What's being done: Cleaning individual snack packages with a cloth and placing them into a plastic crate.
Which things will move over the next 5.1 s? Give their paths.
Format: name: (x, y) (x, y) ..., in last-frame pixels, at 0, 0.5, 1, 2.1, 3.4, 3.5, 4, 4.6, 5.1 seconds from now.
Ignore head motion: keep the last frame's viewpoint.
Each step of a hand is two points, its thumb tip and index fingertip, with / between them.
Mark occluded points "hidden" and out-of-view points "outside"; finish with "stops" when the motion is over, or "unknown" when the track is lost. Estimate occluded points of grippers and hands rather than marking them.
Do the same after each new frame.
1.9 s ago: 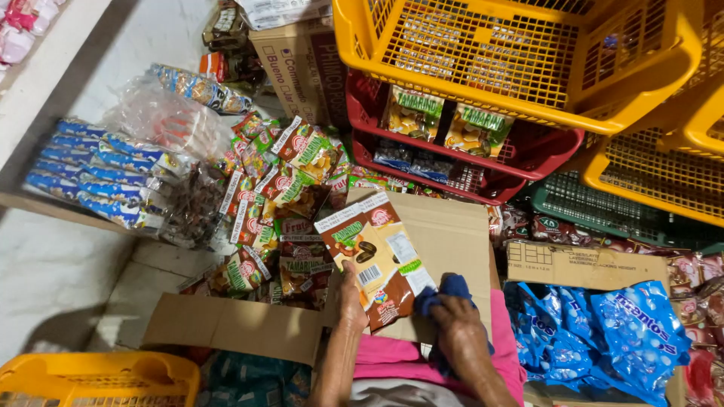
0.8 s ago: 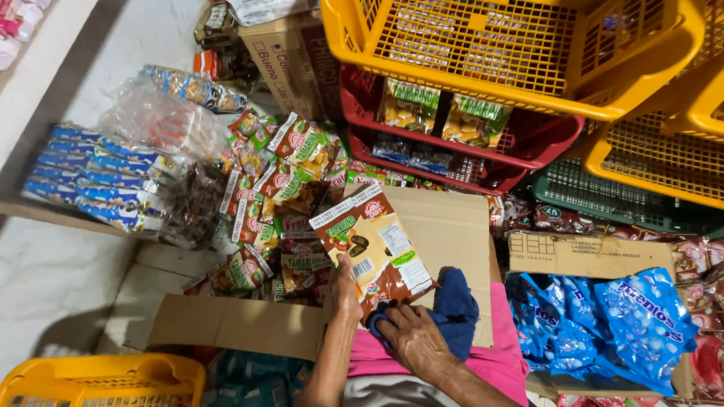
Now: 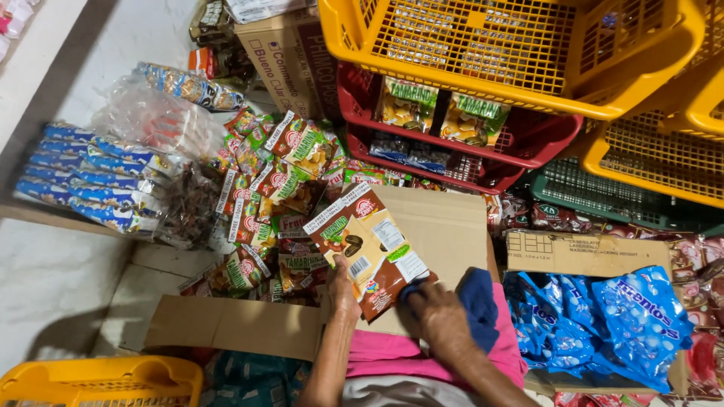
tamarind candy packet: (369, 251) (392, 258) (384, 274) (385, 286) (456, 222) (446, 221) (421, 240) (446, 124) outside
dark blue cloth: (466, 308) (470, 299) (472, 289) (479, 288) (449, 308) (449, 308) (449, 308) hidden hidden
left hand: (337, 260)/(344, 253) (359, 266)/(370, 266) (341, 264)/(372, 259) (365, 272)/(373, 269) (414, 238)/(399, 206) (413, 244)/(412, 231) (410, 254)/(410, 248) (420, 175)/(400, 145) outside
right hand: (408, 310)/(413, 301) (388, 303)/(387, 271) (393, 262)/(393, 241) (396, 245)/(395, 222) (467, 259)/(458, 226) (467, 250)/(457, 223) (441, 254)/(436, 241) (455, 169)/(451, 153) outside

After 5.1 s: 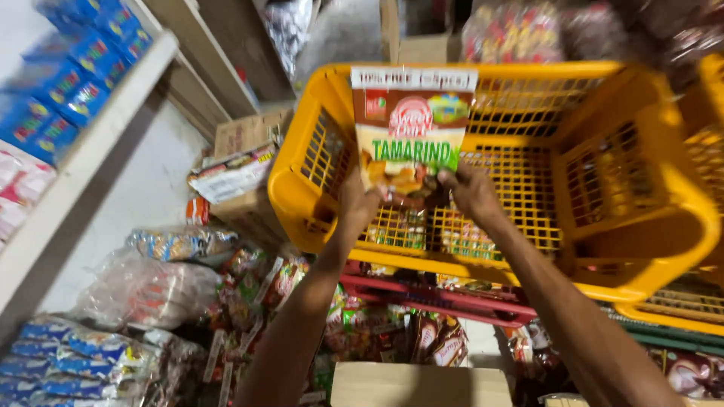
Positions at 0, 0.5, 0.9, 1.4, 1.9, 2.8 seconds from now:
left hand: (379, 186)/(370, 163) (375, 163)/(368, 150) (378, 160)/(374, 149) (379, 160)/(369, 140) (398, 182)/(387, 163) (392, 173)/(374, 150)
right hand: (442, 174)/(439, 170) (427, 149)/(424, 142) (434, 146)/(432, 142) (423, 162)/(438, 134) (425, 169)/(427, 155) (432, 127)/(436, 133)

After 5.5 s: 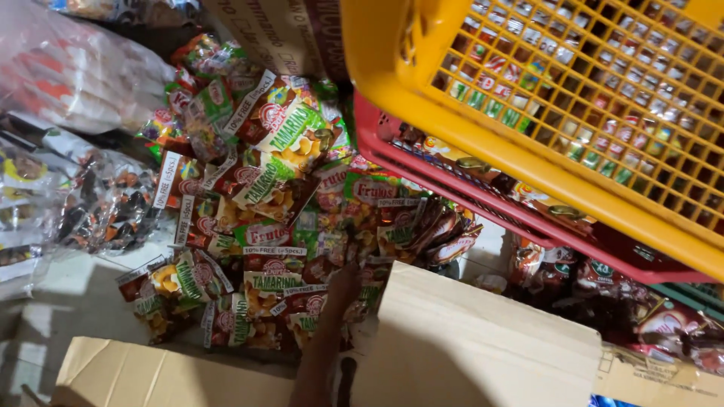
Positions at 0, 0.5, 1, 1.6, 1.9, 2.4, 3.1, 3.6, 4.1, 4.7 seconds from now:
tamarind candy packet: hidden (305, 297) outside outside outside outside outside outside outside outside
left hand: (356, 272)/(354, 263) (294, 339)/(297, 336) outside outside outside outside outside outside outside outside

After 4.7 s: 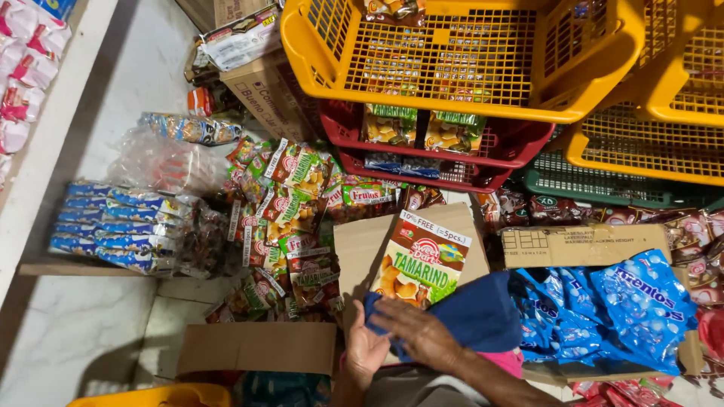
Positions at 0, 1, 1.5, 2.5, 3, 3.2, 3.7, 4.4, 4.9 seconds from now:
tamarind candy packet: (419, 271) (410, 291) (411, 276) (400, 274) (401, 282) (402, 285) (399, 286) (404, 285) (403, 282)
dark blue cloth: (466, 317) (476, 290) (455, 310) (469, 330) (462, 284) (469, 301) (465, 281) (473, 267) (469, 287)
left hand: (354, 304)/(378, 295) (353, 312)/(384, 305) (357, 319)/(381, 314) (353, 316)/(360, 305) (355, 319)/(368, 308) (362, 308)/(372, 303) (380, 309)/(364, 303) (390, 297)/(374, 288) (387, 297)/(374, 288)
right hand: (405, 336)/(378, 311) (409, 250)/(397, 231) (396, 342)/(374, 324) (452, 328)/(434, 301) (420, 257)/(411, 239) (416, 284)/(399, 262) (398, 246)/(390, 227) (421, 249)/(415, 226) (422, 287)/(403, 267)

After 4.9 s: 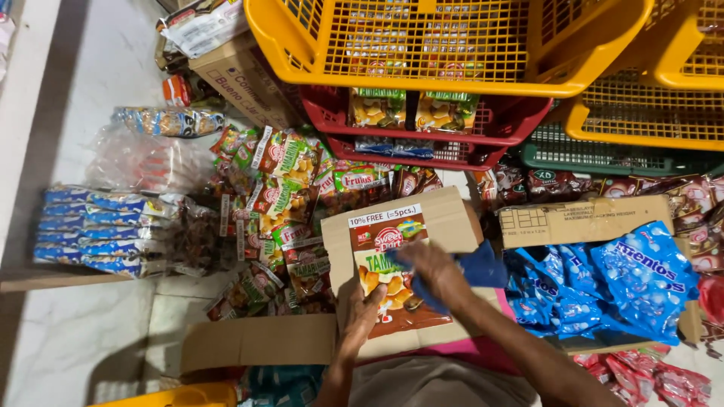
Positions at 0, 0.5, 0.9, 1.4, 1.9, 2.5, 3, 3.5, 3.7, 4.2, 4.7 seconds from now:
tamarind candy packet: (398, 269) (387, 264) (386, 247) (392, 261) (408, 264) (394, 280) (393, 264) (400, 268) (400, 265) (393, 278) (393, 281)
dark blue cloth: (466, 271) (482, 277) (473, 293) (501, 283) (497, 295) (459, 290) (457, 281) (474, 258) (468, 272) (469, 278) (467, 270)
left hand: (382, 287)/(369, 277) (382, 283)/(368, 271) (378, 274)/(371, 257) (388, 276)/(398, 272) (393, 291)/(394, 280) (355, 312)/(374, 302) (359, 316)/(362, 300) (361, 308)/(370, 295) (383, 292)/(366, 286) (381, 308)/(383, 305) (380, 304)/(379, 299)
right hand: (418, 275)/(397, 257) (454, 313)/(431, 297) (462, 270)/(459, 247) (442, 313)/(428, 290) (445, 364)/(422, 334) (390, 347)/(373, 318) (381, 290)/(363, 276) (402, 229)/(395, 218) (393, 260)/(384, 241) (388, 292)/(372, 274) (373, 264)/(361, 246)

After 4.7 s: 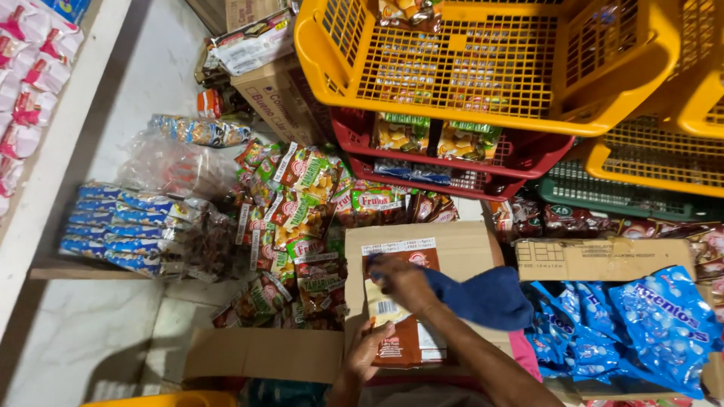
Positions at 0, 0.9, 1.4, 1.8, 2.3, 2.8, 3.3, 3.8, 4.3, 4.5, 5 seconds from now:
tamarind candy packet: (404, 302) (408, 305) (409, 299) (410, 299) (409, 296) (410, 300) (401, 289) (407, 293) (404, 282) (406, 293) (397, 295)
dark blue cloth: (480, 297) (489, 286) (476, 282) (478, 283) (472, 291) (486, 319) (472, 313) (501, 295) (477, 294) (484, 288) (485, 283)
left hand: (390, 324)/(388, 319) (383, 313)/(390, 314) (385, 313)/(372, 321) (389, 311)/(381, 315) (387, 313)/(372, 318) (384, 313)/(389, 312) (392, 319)/(395, 317) (392, 317)/(389, 309) (393, 317)/(381, 309) (394, 316)/(394, 311) (381, 328)/(375, 316)
right hand: (387, 283)/(376, 264) (423, 249)/(429, 231) (403, 256)/(409, 257) (403, 263)/(416, 256) (416, 290)/(420, 285) (437, 358)/(429, 338) (408, 384)/(391, 361) (479, 337)/(470, 315) (416, 306)/(410, 278) (425, 266)/(432, 240) (422, 262)/(415, 245)

